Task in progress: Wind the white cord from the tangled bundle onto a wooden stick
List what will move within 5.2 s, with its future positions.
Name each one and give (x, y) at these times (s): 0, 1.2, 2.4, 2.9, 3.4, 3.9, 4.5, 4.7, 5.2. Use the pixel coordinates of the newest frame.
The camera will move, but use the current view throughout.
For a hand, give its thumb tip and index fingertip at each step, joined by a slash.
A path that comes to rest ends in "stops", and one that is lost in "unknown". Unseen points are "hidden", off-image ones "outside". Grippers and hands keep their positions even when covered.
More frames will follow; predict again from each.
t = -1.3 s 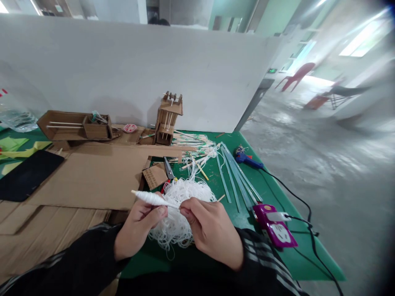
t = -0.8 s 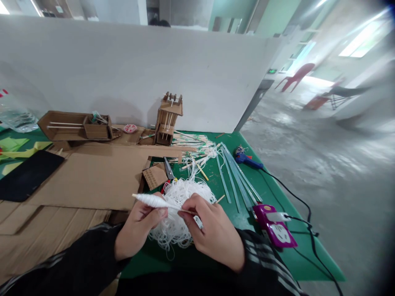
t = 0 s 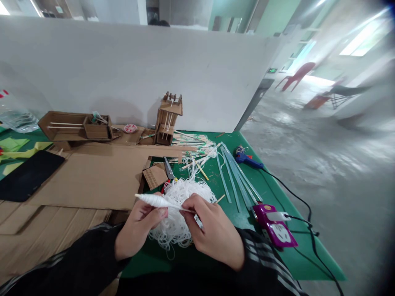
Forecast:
wooden stick wound with white cord: (162, 203) (159, 201) (105, 184) (101, 216) (126, 226) (145, 234) (124, 201) (144, 188) (163, 205)
tangled bundle of white cord: (179, 210) (179, 210) (179, 210) (178, 208) (179, 208) (178, 213) (187, 213) stops
left hand: (166, 205)/(160, 214) (160, 204)/(163, 218) (110, 185)/(106, 209) (91, 225)/(84, 269) unknown
right hand: (185, 211)/(183, 213) (182, 214)/(182, 210) (182, 232)/(182, 226) (164, 231)/(164, 217) (174, 218)/(171, 221) (179, 204)/(178, 210) (166, 253)/(165, 251) (141, 276)/(148, 259) (194, 236)/(190, 239)

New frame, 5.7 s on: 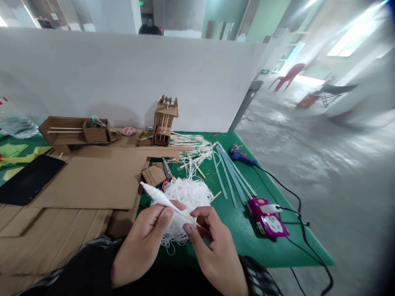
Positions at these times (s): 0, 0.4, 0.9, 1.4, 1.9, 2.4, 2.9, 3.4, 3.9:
wooden stick wound with white cord: (166, 201) (166, 202) (166, 202) (163, 203) (161, 206) (162, 210) (161, 211) (160, 213) (159, 214)
left hand: (172, 207)/(184, 205) (171, 207)/(182, 206) (171, 206)/(181, 206) (170, 206)/(178, 209) (172, 209)/(181, 210) (173, 212)/(182, 213) (172, 214)/(180, 218) stops
right hand: (190, 221)/(190, 226) (191, 223)/(192, 227) (191, 221)/(191, 232) (189, 223)/(187, 228) (189, 224)/(188, 228) (190, 225)/(187, 233) (188, 229)/(187, 231) (187, 230)/(186, 235) (188, 228)/(186, 236)

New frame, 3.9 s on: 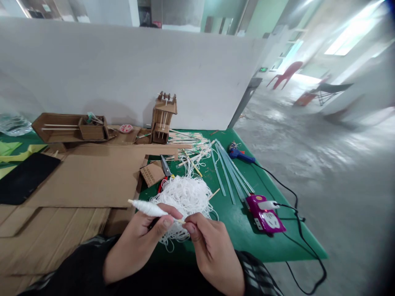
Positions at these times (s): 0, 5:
wooden stick wound with white cord: (158, 212) (83, 211)
tangled bundle of white cord: (183, 203) (170, 193)
left hand: (172, 215)/(179, 219) (84, 214)/(79, 246)
right hand: (187, 226)/(185, 234) (219, 143)/(226, 155)

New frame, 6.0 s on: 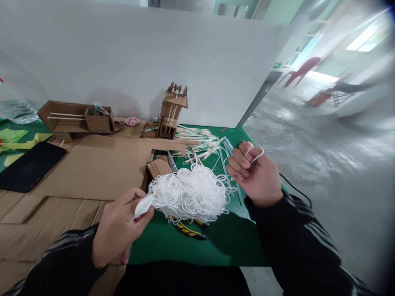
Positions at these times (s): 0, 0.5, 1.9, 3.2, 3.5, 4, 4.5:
wooden stick wound with white cord: (141, 210) (149, 210) (133, 202) (139, 203) (143, 216) (138, 196) (148, 196)
tangled bundle of white cord: (190, 194) (191, 194) (178, 199) (176, 200) (179, 200) (189, 199) (189, 199)
left hand: (150, 202)/(147, 209) (152, 207)/(164, 200) (153, 196)/(139, 209) (153, 199)/(146, 207) (159, 209)/(150, 223) (150, 190)/(154, 215) (158, 191)/(163, 213)
right hand: (244, 145)/(253, 160) (243, 150)/(250, 163) (186, 215)/(178, 201) (177, 191)/(175, 193) (178, 190)/(173, 189) (162, 232)/(164, 223) (167, 227)/(165, 227)

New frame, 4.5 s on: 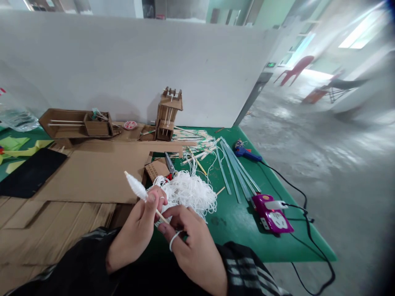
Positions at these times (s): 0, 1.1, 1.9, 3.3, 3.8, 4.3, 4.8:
wooden stick wound with white cord: (144, 196) (157, 199) (161, 196) (159, 207) (161, 207) (169, 214) (165, 211)
left hand: (154, 190)/(159, 212) (167, 206)/(165, 201) (162, 199)/(165, 197) (165, 211)/(162, 200) (168, 213)/(162, 202) (160, 204)/(159, 204) (159, 202)/(161, 200)
right hand: (164, 225)/(162, 225) (180, 214)/(181, 215) (186, 206)/(188, 213) (183, 214)/(180, 220) (183, 212)/(179, 215) (186, 217)/(188, 211) (185, 217)/(186, 216)

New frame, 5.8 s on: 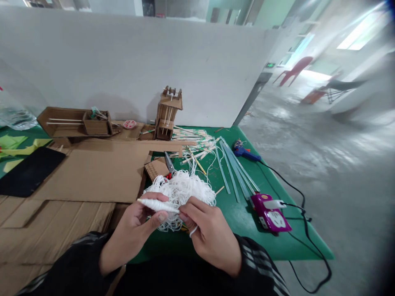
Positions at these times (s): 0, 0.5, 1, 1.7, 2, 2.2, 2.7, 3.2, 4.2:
wooden stick wound with white cord: (164, 206) (161, 216) (167, 215) (127, 200) (126, 204) (126, 209) (135, 208) (144, 204) (146, 203)
left hand: (164, 212)/(165, 201) (160, 218)/(155, 212) (154, 224)/(169, 214) (125, 207)/(133, 204) (126, 213)/(132, 208) (126, 216)/(133, 211) (137, 214)/(141, 213) (145, 210)/(151, 210) (148, 208)/(152, 205)
right hand: (185, 216)/(180, 221) (183, 220)/(178, 224) (175, 218)/(177, 223) (229, 158)/(233, 153) (215, 222)/(197, 198) (165, 213)/(172, 200) (174, 204)/(165, 193) (174, 203)/(167, 196) (174, 206)/(162, 197)

